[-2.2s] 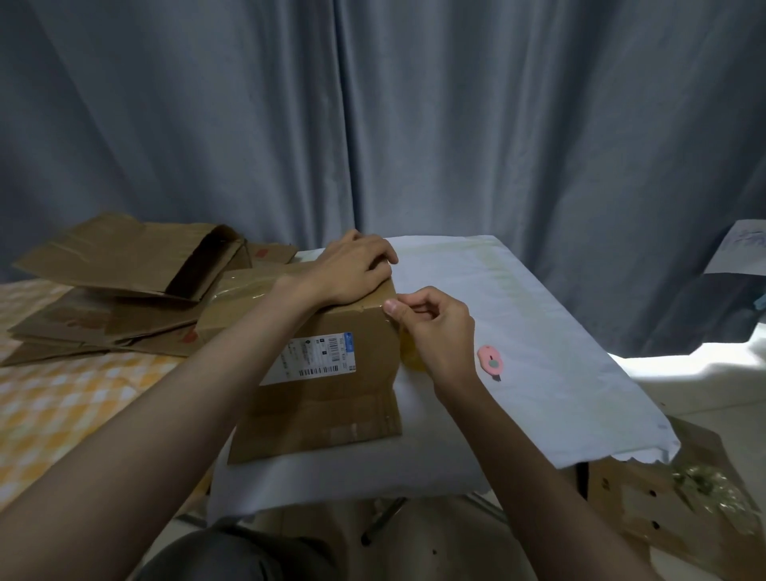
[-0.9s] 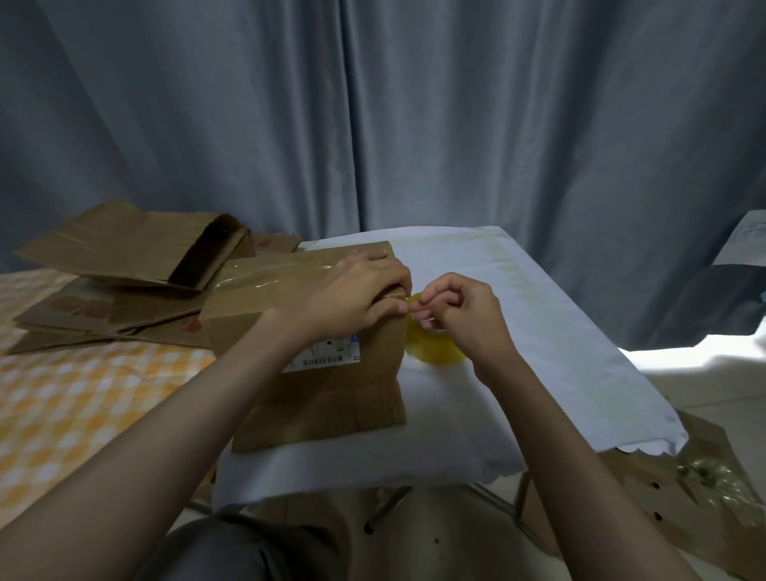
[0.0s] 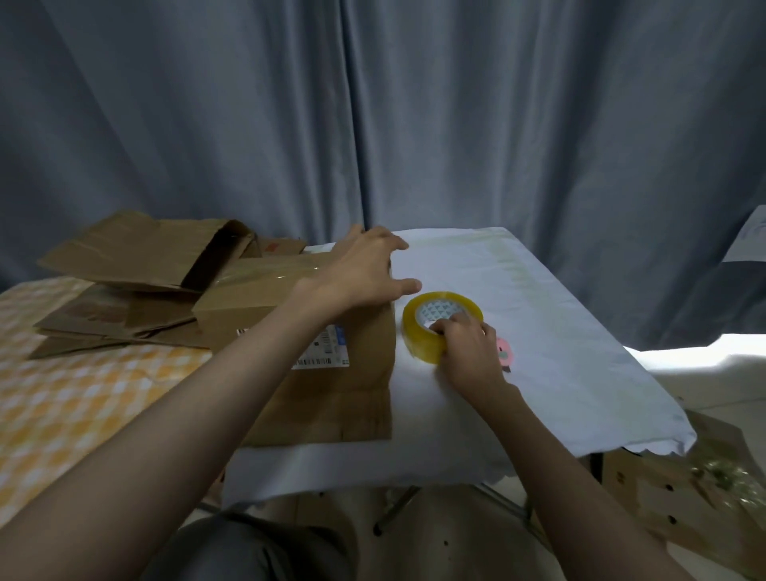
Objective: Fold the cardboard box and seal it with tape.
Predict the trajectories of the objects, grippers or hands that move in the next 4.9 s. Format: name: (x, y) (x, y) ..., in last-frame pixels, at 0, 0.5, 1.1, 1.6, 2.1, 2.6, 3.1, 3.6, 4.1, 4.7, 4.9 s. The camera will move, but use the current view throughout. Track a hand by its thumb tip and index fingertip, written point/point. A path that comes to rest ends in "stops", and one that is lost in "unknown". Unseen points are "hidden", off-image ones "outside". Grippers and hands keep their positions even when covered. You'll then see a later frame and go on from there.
yellow packing tape roll: (442, 325) (458, 305) (480, 320) (480, 355) (494, 394) (507, 409) (505, 408) (516, 410) (508, 408) (431, 338) (434, 341)
left hand: (419, 278)/(405, 239) (388, 258)/(380, 254) (419, 266)/(430, 244) (456, 320)/(455, 321) (450, 311)/(454, 312) (444, 307)/(450, 309) (456, 320)/(455, 311) (469, 343)/(474, 322) (479, 344)/(476, 317) (356, 300)/(357, 275) (394, 312)/(376, 294)
right hand: (446, 344)/(435, 320) (469, 336)/(450, 305) (493, 339)/(475, 302) (504, 359)/(481, 321) (504, 333)/(492, 345) (498, 346)/(498, 368) (485, 345)/(491, 347) (504, 356)/(505, 352) (504, 356)/(505, 354) (424, 343)/(419, 318) (426, 361)/(418, 341)

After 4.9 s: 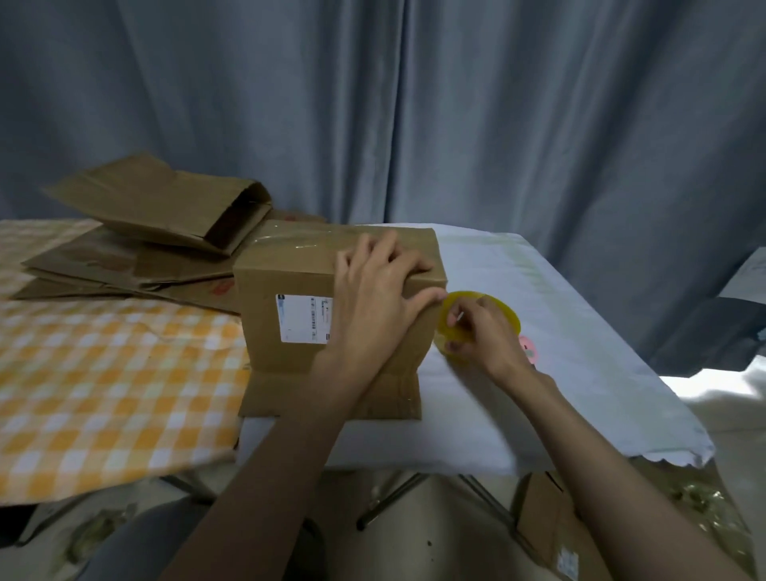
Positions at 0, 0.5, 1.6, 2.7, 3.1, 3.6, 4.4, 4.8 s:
larger cardboard box with shipping label: (339, 311) (338, 315) (341, 314) (373, 204) (374, 189) (344, 280) (349, 289) (348, 308)
left hand: (447, 289)/(426, 269) (391, 228)/(393, 210) (285, 235)/(251, 223) (286, 216)/(271, 236) (311, 257)/(287, 247) (291, 288)/(239, 255) (279, 243)/(263, 242) (289, 242)/(267, 248)
right hand: (453, 350)/(450, 328) (434, 252)/(419, 234) (434, 256)/(426, 257) (471, 233)/(474, 247) (461, 264)/(463, 253) (439, 337)/(439, 289) (432, 245)/(435, 197) (435, 254)/(425, 254)

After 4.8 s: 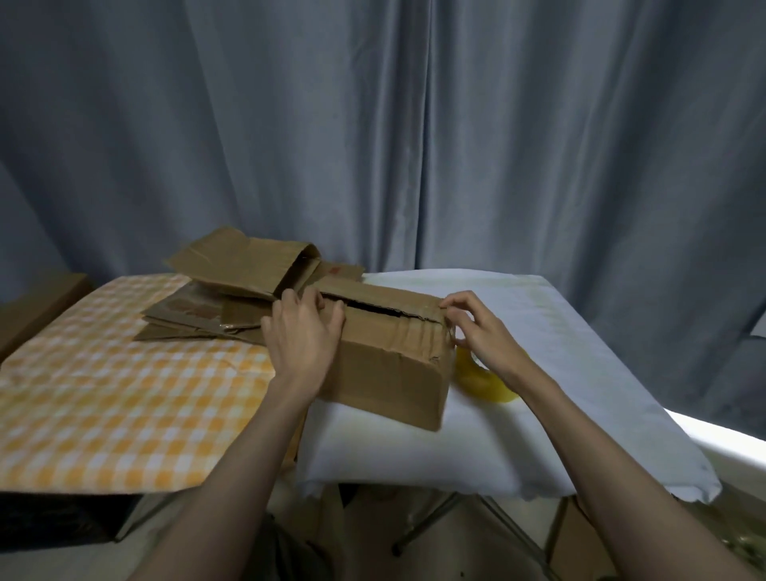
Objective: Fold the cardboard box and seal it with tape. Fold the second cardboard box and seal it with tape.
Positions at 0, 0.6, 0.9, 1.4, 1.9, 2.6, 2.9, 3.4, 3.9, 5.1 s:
larger cardboard box with shipping label: (381, 350) (389, 302) (444, 254) (510, 269) (519, 263) stops
smaller cardboard box with shipping label: (244, 264) (244, 264) (244, 264) (244, 264) (244, 264) (244, 264) (244, 264) (252, 274) (322, 236) (400, 323)
left hand: (337, 301)/(320, 305) (402, 314)/(353, 281) (442, 257)/(407, 228) (506, 238)/(487, 228) (503, 242)/(487, 245) (398, 282)/(384, 268) (275, 289)/(265, 272) (237, 301)/(241, 272) (303, 248)/(315, 235) (358, 305)/(328, 272)
right hand: (447, 308)/(440, 308) (439, 293)/(433, 305) (484, 243)/(484, 240) (536, 230)/(544, 223) (564, 251)/(562, 256) (433, 283)/(443, 265) (329, 292)/(337, 286) (278, 283)/(283, 287) (375, 217)/(369, 223) (436, 298)/(455, 294)

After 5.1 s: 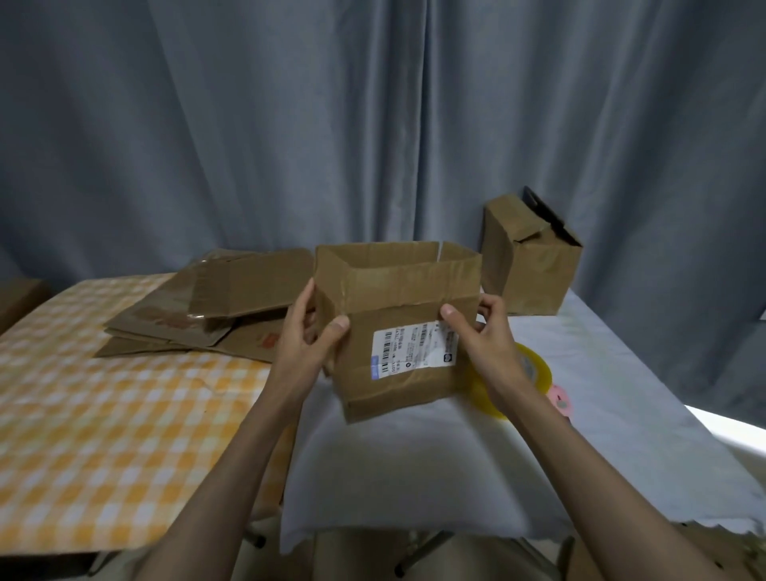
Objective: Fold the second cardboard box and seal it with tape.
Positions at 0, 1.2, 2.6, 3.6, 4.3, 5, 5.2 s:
smaller cardboard box with shipping label: (399, 329) (404, 340) (403, 348) (404, 361) (392, 356) (373, 348) (396, 354)
left hand: (351, 318)/(315, 277) (327, 304)/(316, 294) (343, 329)/(332, 315) (409, 360)/(402, 313) (397, 379)/(384, 309) (378, 359)/(358, 301) (412, 369)/(387, 309)
right hand: (444, 306)/(464, 299) (463, 296)/(452, 303) (464, 302)/(455, 301) (421, 309)/(433, 285) (417, 312)/(411, 308) (433, 429)/(413, 375) (463, 425)/(441, 385)

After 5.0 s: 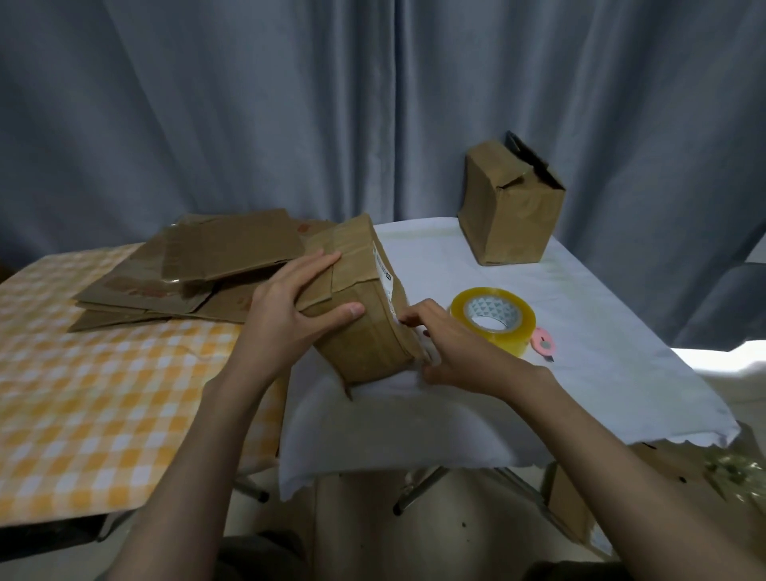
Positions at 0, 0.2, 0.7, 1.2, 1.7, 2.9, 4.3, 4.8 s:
yellow packing tape roll: (491, 322) (491, 322) (491, 322) (491, 322) (487, 325) (453, 237) (435, 254) (426, 260)
smaller cardboard box with shipping label: (359, 305) (382, 310) (392, 329) (389, 334) (398, 334) (430, 343) stops
left hand: (364, 307)/(339, 251) (399, 315)/(370, 258) (414, 349)/(390, 287) (407, 332)/(393, 282) (420, 323)/(400, 279) (423, 269)/(414, 268) (413, 236)/(430, 208) (406, 240)/(411, 228)
right hand: (423, 375)/(400, 325) (452, 370)/(429, 332) (450, 386)/(429, 357) (410, 305)/(399, 286) (516, 346)/(497, 327) (459, 284)/(459, 258) (451, 298)/(445, 265) (450, 299)/(439, 264)

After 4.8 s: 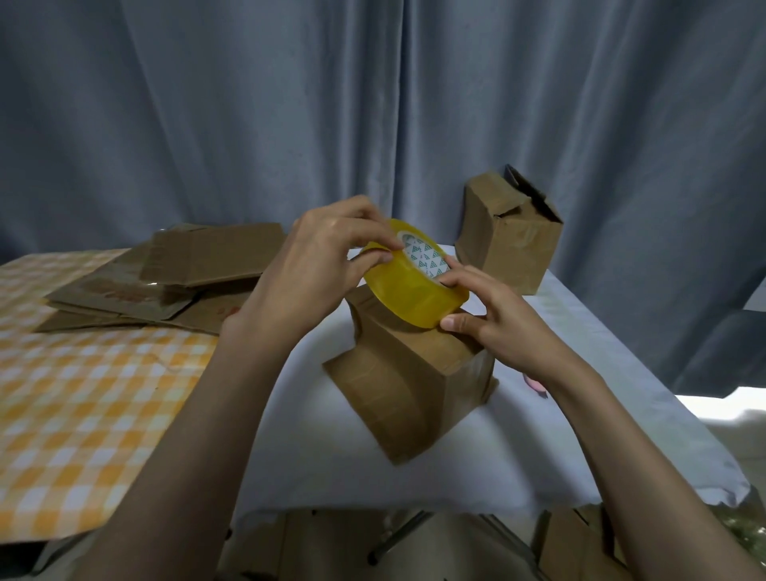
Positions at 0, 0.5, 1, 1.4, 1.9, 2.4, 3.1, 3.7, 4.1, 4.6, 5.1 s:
yellow packing tape roll: (414, 273) (421, 267) (429, 246) (440, 204) (423, 244) (442, 273) (455, 263) (449, 270) stops
left hand: (394, 252)/(400, 240) (388, 239)/(386, 243) (385, 221)/(378, 206) (381, 171)/(369, 126) (367, 208)/(353, 179) (384, 245)/(374, 226) (363, 277)/(363, 262) (356, 299)/(352, 285) (361, 299)/(354, 282) (361, 297)/(368, 289) (358, 291)/(364, 311)
right hand: (439, 319)/(429, 281) (439, 312)/(436, 279) (444, 286)/(443, 260) (443, 219)/(443, 220) (412, 239)/(425, 228) (437, 284)/(469, 258) (466, 288)/(485, 252) (466, 275)/(484, 224) stops

